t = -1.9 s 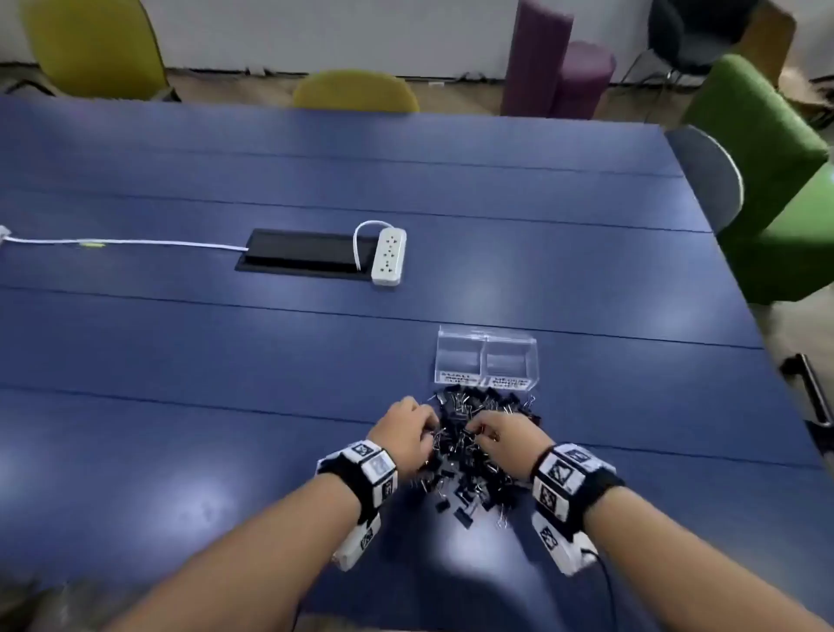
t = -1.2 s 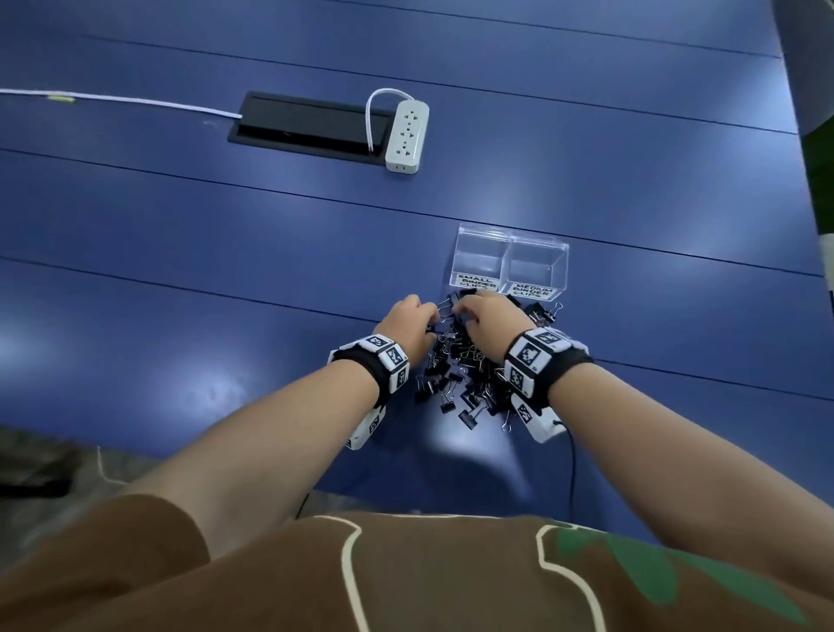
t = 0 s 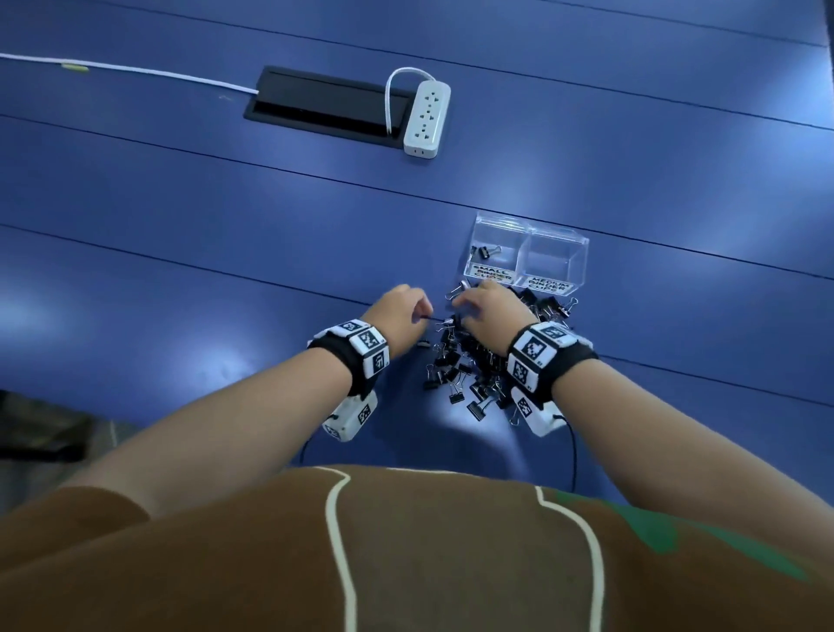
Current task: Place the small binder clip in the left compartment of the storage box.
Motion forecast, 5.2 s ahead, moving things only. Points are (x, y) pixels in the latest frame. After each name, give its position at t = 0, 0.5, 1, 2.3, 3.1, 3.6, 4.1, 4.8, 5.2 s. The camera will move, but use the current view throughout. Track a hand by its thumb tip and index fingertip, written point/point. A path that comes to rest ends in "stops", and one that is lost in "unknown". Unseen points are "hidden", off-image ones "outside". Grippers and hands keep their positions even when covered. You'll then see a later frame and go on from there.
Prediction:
small black binder clip: hidden hidden hidden (432, 313) (486, 248) hidden hidden hidden hidden
small black binder clip: hidden hidden hidden hidden hidden hidden hidden (463, 355) (517, 247)
left hand: (422, 321)/(427, 316) (419, 350)/(419, 341) (417, 337)/(420, 337) (435, 314)/(436, 308) (492, 250)/(496, 245) (440, 357)/(452, 345) (439, 346)/(440, 337) (424, 350)/(420, 343) (432, 345)/(431, 341)
right hand: (468, 317)/(456, 306) (484, 316)/(466, 305) (467, 318)/(464, 309) (467, 338)/(474, 333) (533, 249)/(536, 261) (468, 327)/(460, 315) (470, 340)/(465, 331) (459, 360)/(453, 353) (512, 252)/(505, 251)

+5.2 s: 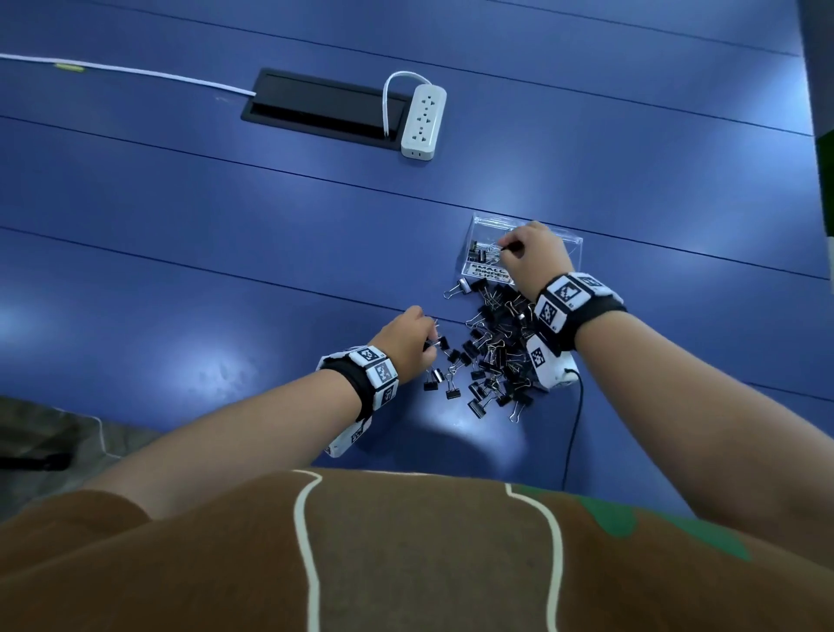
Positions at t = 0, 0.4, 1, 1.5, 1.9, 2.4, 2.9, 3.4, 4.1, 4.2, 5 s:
small black binder clip: (429, 344) (476, 262) hidden hidden hidden hidden hidden hidden hidden hidden hidden
left hand: (431, 344)/(430, 340) (483, 266)/(482, 269) (456, 313)/(460, 312) (435, 391)/(434, 371) (422, 370)/(431, 366) (430, 369)/(439, 368) (439, 375)/(440, 368) (454, 280)/(456, 278) (467, 291)/(474, 292) (449, 320)/(457, 323) (425, 351)/(437, 345)
right hand: (509, 251)/(502, 250) (502, 313)/(492, 315) (476, 363)/(466, 349) (472, 361)/(462, 353) (513, 324)/(492, 333) (471, 368)/(470, 348) (487, 285)/(496, 282) (504, 258)/(494, 258) (483, 335)/(475, 332) (484, 335)/(476, 328) (488, 348)/(476, 335)

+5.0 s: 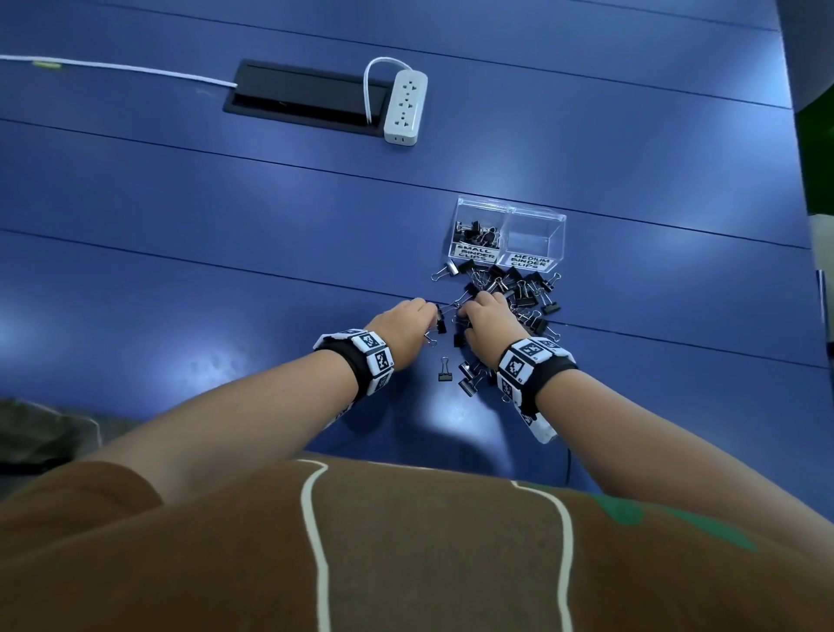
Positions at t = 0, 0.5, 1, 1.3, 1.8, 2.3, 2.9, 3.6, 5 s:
left hand: (415, 333)/(426, 327) (435, 334)/(438, 321) (423, 327)/(433, 325) (437, 303)/(440, 297) (488, 226)/(487, 219) (458, 345)/(463, 343) (444, 367)/(442, 359) (458, 317)/(449, 305) (486, 219)/(492, 213)
right hand: (476, 327)/(464, 315) (465, 345)/(457, 333) (471, 294)/(476, 294) (486, 224)/(493, 218) (504, 343)/(492, 347) (491, 363)/(474, 361) (468, 400)/(456, 390) (516, 323)/(510, 328) (493, 291)/(494, 286)

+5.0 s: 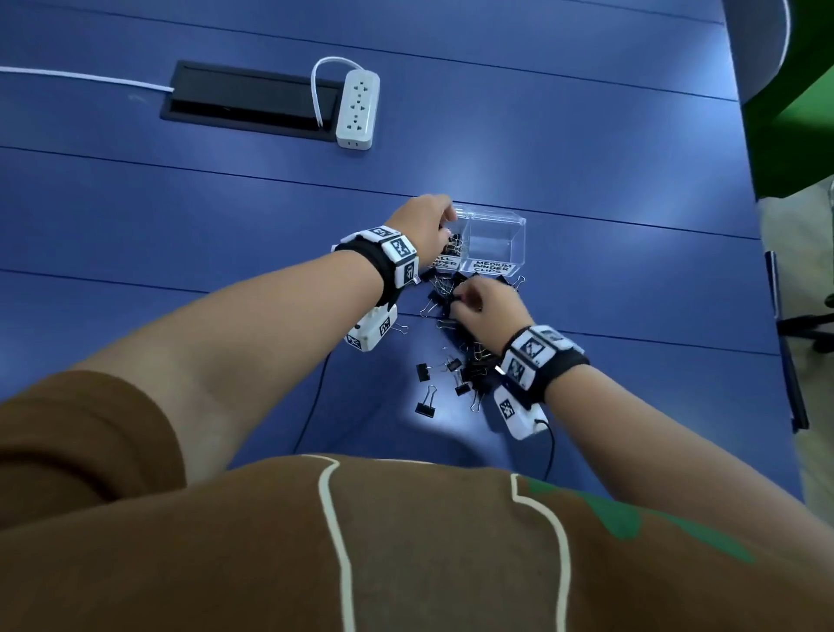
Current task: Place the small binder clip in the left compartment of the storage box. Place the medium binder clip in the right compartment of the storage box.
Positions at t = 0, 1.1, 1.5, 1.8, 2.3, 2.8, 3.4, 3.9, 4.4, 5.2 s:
left hand: (443, 228)/(450, 221) (430, 316)/(447, 282) (419, 307)/(434, 300) (413, 316)/(426, 304) (414, 313)/(415, 309) (425, 243)/(448, 236) (423, 337)/(438, 328) (433, 340)/(427, 329) (424, 336)/(432, 327) (449, 367)/(454, 352)
right hand: (455, 302)/(456, 295) (497, 324)/(480, 306) (473, 297)/(456, 278) (469, 304)/(453, 291) (469, 231)/(465, 220) (486, 331)/(472, 332) (484, 361)/(474, 359) (465, 369)/(471, 364) (528, 337)/(516, 340) (464, 382)/(481, 375)

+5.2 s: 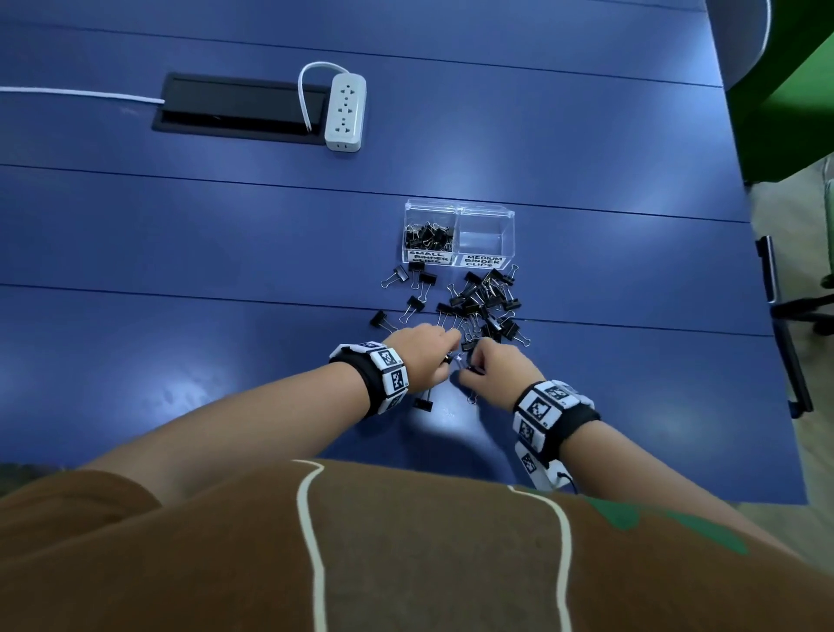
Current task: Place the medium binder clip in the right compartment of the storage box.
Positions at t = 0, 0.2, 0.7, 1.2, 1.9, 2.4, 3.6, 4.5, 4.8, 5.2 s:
small black binder clip: (447, 358) (445, 358) (421, 311) (431, 222) hidden hidden hidden hidden hidden hidden
left hand: (444, 361)/(449, 346) (447, 364)/(444, 348) (425, 315)/(422, 312) (435, 223)/(434, 221) (446, 328)/(461, 314) (447, 301)/(456, 294) (448, 247)/(453, 234) (456, 324)/(461, 316) (453, 290)/(454, 290) (423, 222)/(432, 219)
right hand: (460, 375)/(477, 368) (488, 331)/(501, 341) (453, 227)/(445, 220) (501, 268)/(487, 272) (497, 321)/(490, 315) (486, 326)/(490, 317) (497, 316)/(492, 303) (521, 283)/(511, 270) (501, 297)/(507, 300) (492, 299)/(495, 300)

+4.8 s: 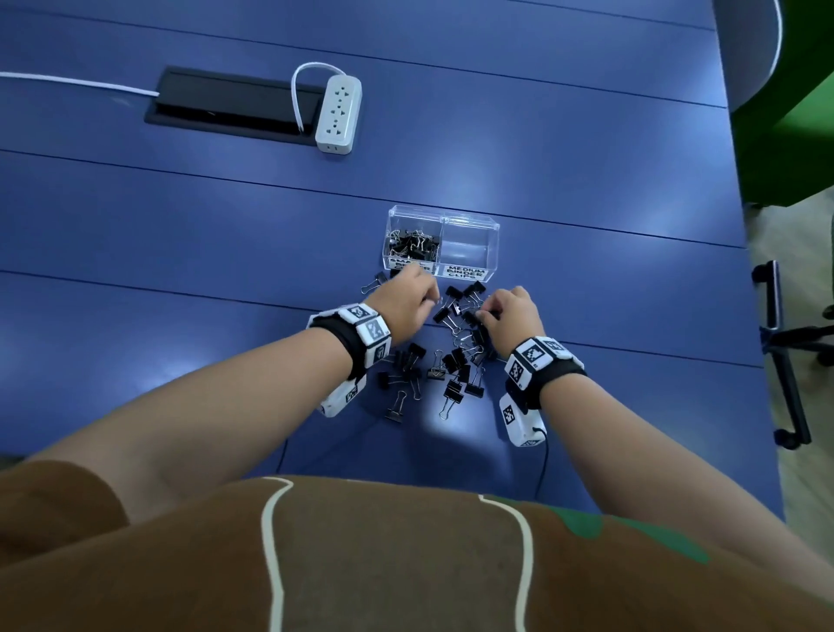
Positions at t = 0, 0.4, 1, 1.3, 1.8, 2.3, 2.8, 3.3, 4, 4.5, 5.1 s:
small black binder clip: hidden hidden hidden hidden hidden hidden (497, 354) (499, 349) (459, 311) (417, 239) hidden
small black binder clip: hidden hidden hidden hidden hidden hidden hidden hidden (414, 313) (388, 245) hidden
left hand: (431, 301)/(432, 301) (405, 230)/(415, 228) (430, 313)/(442, 308) (430, 325)/(456, 307) (429, 320)/(444, 313) (427, 324)/(441, 305) (434, 332)/(437, 306) (428, 327)/(429, 324) (413, 321)/(419, 306) (383, 249)/(392, 245) (422, 322)/(428, 318)
right hand: (482, 310)/(488, 314) (470, 313)/(473, 313) (461, 250)/(454, 256) (498, 321)/(477, 296) (493, 324)/(467, 295) (492, 327)/(485, 314) (526, 323)/(517, 311) (507, 351)/(504, 351) (462, 314)/(462, 312) (427, 242)/(414, 236) (480, 327)/(454, 325)

